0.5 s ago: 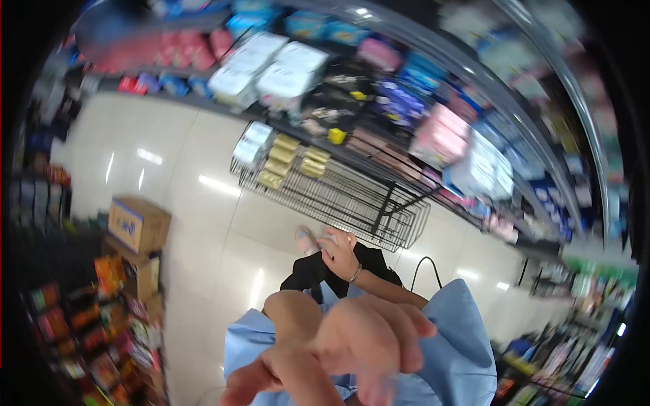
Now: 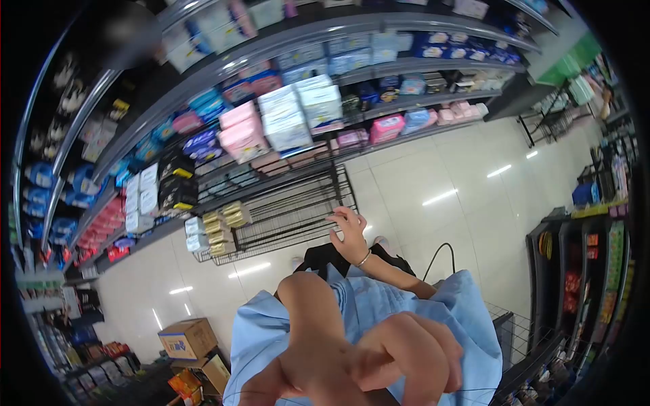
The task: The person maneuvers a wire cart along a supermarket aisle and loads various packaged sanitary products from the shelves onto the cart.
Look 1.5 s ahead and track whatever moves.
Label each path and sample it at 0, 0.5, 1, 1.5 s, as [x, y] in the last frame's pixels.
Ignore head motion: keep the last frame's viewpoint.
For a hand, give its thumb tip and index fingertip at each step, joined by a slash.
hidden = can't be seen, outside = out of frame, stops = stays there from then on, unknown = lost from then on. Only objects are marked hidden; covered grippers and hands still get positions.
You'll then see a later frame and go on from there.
left hand: [257, 393]/outside [554, 158]/[550, 157] [431, 29]/[400, 16] outside
right hand: [333, 233]/[330, 219] [465, 194]/[470, 184] [475, 123]/[476, 116] [470, 54]/[470, 50]

